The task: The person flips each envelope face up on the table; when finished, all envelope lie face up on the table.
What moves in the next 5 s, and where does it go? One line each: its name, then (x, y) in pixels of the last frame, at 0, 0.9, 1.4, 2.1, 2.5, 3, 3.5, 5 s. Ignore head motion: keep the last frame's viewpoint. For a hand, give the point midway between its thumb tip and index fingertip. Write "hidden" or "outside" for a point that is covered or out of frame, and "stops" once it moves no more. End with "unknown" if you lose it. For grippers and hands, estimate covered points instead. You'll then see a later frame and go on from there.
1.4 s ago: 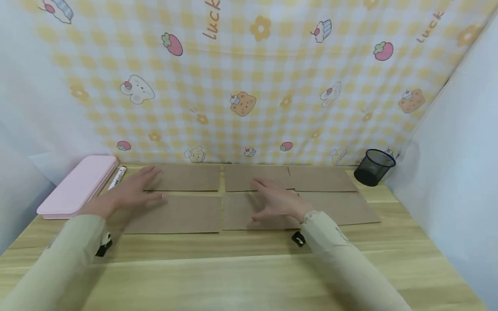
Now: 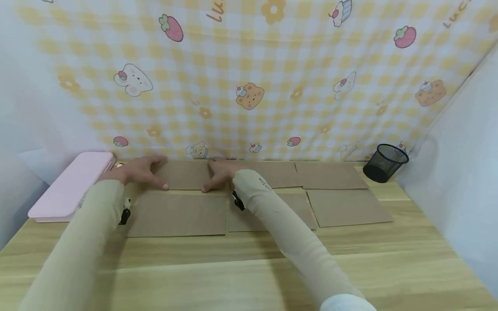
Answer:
brown paper envelope: (187, 175) (186, 171) (201, 179) (225, 190) (224, 190) (234, 191) (243, 193) (254, 189)
left hand: (162, 173) (166, 173) (182, 180) (203, 190) (199, 189) (207, 189) (213, 194) (197, 187)
right hand: (201, 174) (204, 169) (227, 176) (250, 192) (272, 208) (282, 219) (290, 218) (293, 197)

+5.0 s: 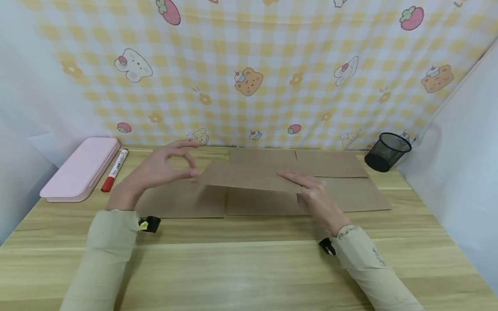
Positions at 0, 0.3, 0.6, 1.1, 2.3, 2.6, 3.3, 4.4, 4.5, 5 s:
brown paper envelope: (251, 175) (251, 171) (254, 165) (238, 156) (183, 157) (183, 161) stops
left hand: (195, 173) (200, 184) (213, 171) (197, 158) (152, 159) (150, 161) (141, 164) (175, 200) (176, 202) (177, 204)
right hand: (290, 184) (295, 184) (290, 178) (270, 177) (206, 166) (204, 169) (210, 171) (195, 205) stops

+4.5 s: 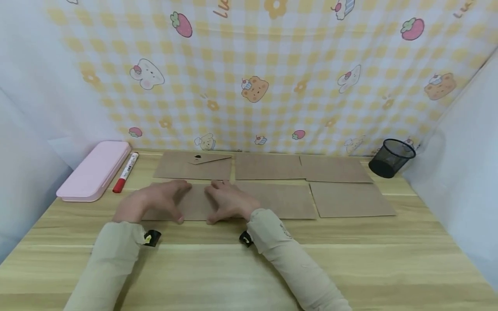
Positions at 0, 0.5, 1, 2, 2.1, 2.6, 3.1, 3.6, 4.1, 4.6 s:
brown paper envelope: (188, 201) (189, 202) (187, 200) (187, 189) (183, 187) (186, 186) (191, 194) (192, 195) (191, 187) (212, 156)
left hand: (184, 203) (185, 205) (184, 201) (191, 192) (188, 190) (187, 190) (193, 198) (194, 201) (183, 172) (169, 168)
right hand: (202, 207) (202, 207) (202, 203) (216, 185) (225, 183) (244, 211) (250, 207) (247, 203) (245, 190) (251, 177)

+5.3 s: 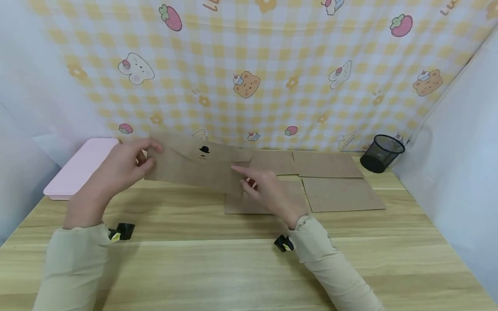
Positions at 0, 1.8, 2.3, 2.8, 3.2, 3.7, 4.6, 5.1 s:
brown paper envelope: (198, 162) (177, 194) stops
right hand: (233, 175) (205, 200) (207, 201) (245, 183) (276, 193) (276, 197) (277, 194) (281, 194)

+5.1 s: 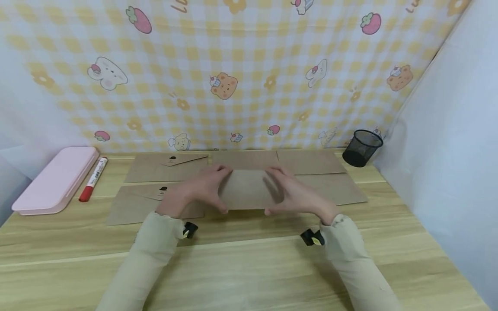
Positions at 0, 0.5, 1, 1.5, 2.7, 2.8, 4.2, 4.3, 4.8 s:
brown paper envelope: (247, 188) (232, 183) (240, 195) (242, 194) (252, 173) (251, 171) (252, 196) stops
left hand: (227, 190) (216, 185) (225, 196) (226, 197) (199, 161) (198, 160) (216, 194) stops
right hand: (263, 194) (278, 212) (280, 205) (289, 206) (281, 187) (282, 187) (273, 199) stops

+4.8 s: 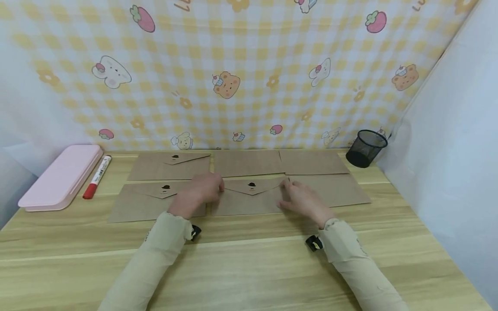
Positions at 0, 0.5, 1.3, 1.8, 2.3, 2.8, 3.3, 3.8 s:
brown paper envelope: (248, 162) (248, 162) (248, 162) (244, 160) (244, 160) (243, 152) (247, 176) (253, 186)
left hand: (216, 196) (212, 194) (229, 168) (230, 165) (231, 164) (227, 153) (232, 179) (234, 186)
right hand: (277, 196) (280, 196) (258, 162) (254, 163) (253, 162) (255, 156) (268, 180) (273, 191)

